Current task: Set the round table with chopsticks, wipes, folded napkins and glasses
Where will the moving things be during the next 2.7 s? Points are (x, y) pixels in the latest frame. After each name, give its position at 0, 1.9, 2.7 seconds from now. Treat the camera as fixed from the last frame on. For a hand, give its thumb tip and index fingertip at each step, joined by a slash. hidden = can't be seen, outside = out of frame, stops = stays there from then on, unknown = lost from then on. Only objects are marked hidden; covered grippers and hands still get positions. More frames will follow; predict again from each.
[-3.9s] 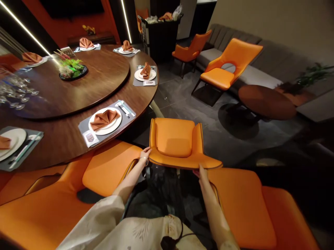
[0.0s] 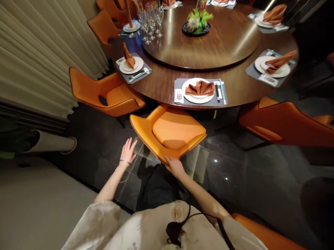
orange armchair: (168, 133) (192, 140) (192, 140)
round wooden turntable: (199, 36) (199, 36) (195, 29)
left hand: (137, 153)/(137, 141) (114, 146)/(115, 144) (136, 88)/(138, 90)

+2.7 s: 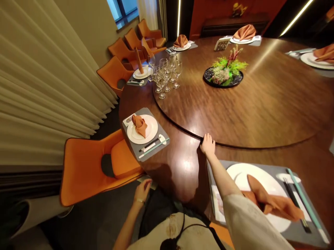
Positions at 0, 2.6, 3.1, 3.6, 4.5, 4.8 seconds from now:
round wooden turntable: (235, 94) (216, 81) stops
small glass tumbler: hidden hidden (170, 100) (176, 109) (168, 126) (169, 124)
left hand: (150, 183)/(154, 181) (174, 124)/(174, 118) (179, 128)/(179, 121) unknown
right hand: (202, 143)/(205, 134) (258, 152)/(250, 153) (183, 122)/(182, 123) (173, 114)/(182, 111) (169, 131)/(173, 127) (176, 128)/(176, 125)

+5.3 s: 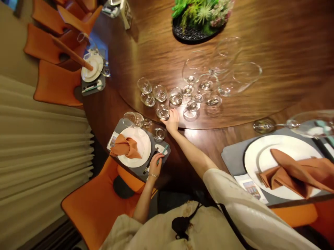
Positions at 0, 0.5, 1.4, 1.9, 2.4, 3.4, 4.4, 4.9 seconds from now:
small glass tumbler: (163, 112) (202, 112) (300, 112) (307, 115) stops
left hand: (160, 159)/(164, 157) (187, 148)/(190, 147) (181, 189)/(178, 182) (208, 220)/(203, 208) outside outside outside outside

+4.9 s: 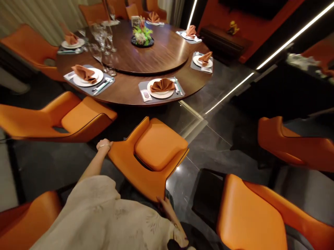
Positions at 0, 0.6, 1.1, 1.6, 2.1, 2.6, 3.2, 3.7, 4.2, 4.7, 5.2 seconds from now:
orange armchair: (151, 156) (176, 152) (180, 135) (181, 127) stops
round wooden turntable: (142, 49) (142, 49) (142, 49) (142, 49) (142, 49) (148, 55) (154, 48) (154, 49) (155, 45) (157, 43) (158, 40)
left hand: (114, 144)/(111, 144) (155, 175)/(151, 171) (163, 155)/(158, 156) (181, 157)/(171, 161) (184, 81)/(180, 81) (174, 68)/(168, 69) (179, 69)/(173, 70) (189, 64)/(188, 65) (177, 69)/(177, 71) (168, 72)/(162, 73) (165, 72)/(159, 72)
right hand: (158, 195)/(159, 197) (220, 166)/(219, 166) (215, 140)/(213, 139) (225, 141)/(220, 145) (227, 90)/(225, 96) unknown

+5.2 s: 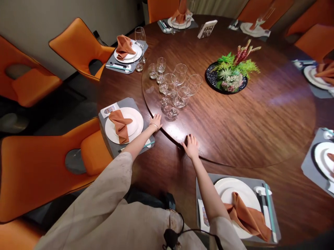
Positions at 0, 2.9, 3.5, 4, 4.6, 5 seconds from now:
round wooden turntable: (227, 94) (219, 91) stops
tiny stemmed liquor glass: hidden (222, 170) (230, 170) stops
small glass tumbler: hidden (176, 106) (183, 116) (179, 131) (153, 127) (153, 125)
small glass tumbler: hidden (188, 105) (188, 105) (188, 105) (188, 105) (185, 116)
left hand: (162, 124)/(162, 116) (168, 136)/(165, 124) (174, 149)/(177, 138) (176, 159)/(178, 152) (147, 172)/(151, 167) (151, 168)/(155, 166)
right hand: (182, 142)/(186, 136) (220, 171)/(219, 168) (179, 123)/(188, 119) (174, 134)/(182, 130) (151, 133)/(157, 127) (179, 122)/(188, 120)

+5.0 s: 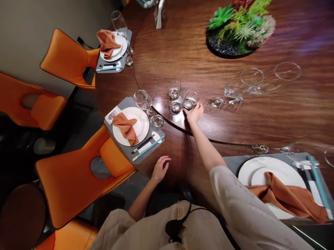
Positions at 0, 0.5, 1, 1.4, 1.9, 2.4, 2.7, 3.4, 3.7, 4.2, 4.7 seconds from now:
round wooden turntable: (237, 66) (237, 66) (237, 66) (237, 66) (237, 66) (237, 66) (237, 66) (237, 66) (237, 66) (249, 46) (256, 42)
small glass tumbler: (190, 101) (218, 156) (293, 159) outside (307, 150) (304, 148) stops
small glass tumbler: (176, 106) (177, 107) (173, 102) (185, 135) (199, 173) (237, 199) outside outside outside outside outside
left hand: (167, 163)/(170, 161) (182, 116)/(169, 109) (178, 105)/(168, 104) (190, 137)/(182, 133) (205, 177)/(196, 169) (239, 209)/(230, 188) outside outside outside outside/(320, 120) outside/(328, 116)
right hand: (185, 109)/(196, 104) (197, 154)/(199, 149) unknown

